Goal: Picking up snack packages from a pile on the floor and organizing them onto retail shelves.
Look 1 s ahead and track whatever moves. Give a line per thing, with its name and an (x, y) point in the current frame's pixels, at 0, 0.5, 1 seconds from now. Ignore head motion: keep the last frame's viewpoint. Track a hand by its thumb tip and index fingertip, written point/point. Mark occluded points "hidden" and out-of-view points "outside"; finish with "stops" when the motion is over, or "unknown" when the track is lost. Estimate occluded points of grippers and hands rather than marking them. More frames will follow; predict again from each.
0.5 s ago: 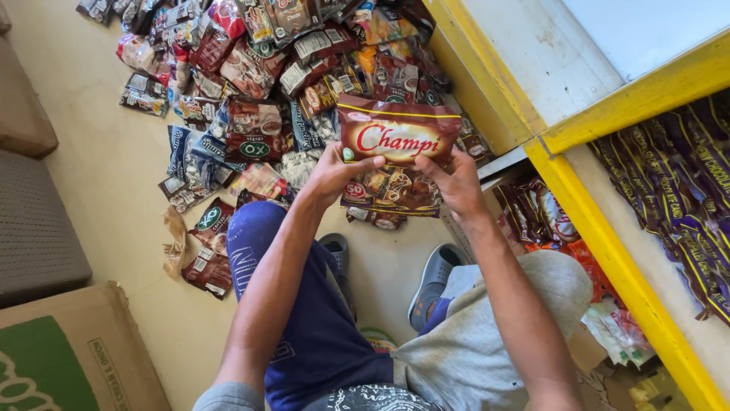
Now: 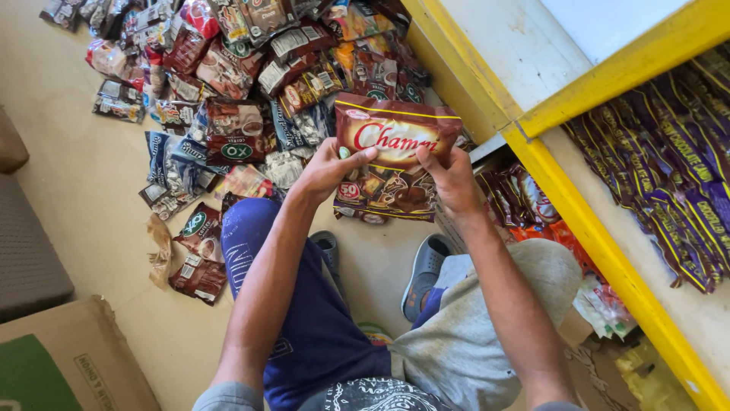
maroon Champi candy bag: (394, 158) (419, 155) (462, 146)
left hand: (373, 154)/(373, 156) (396, 160)/(404, 143) (415, 166)/(423, 151)
right hand: (421, 150)/(413, 140) (449, 148)/(439, 143) (461, 191)/(504, 138)

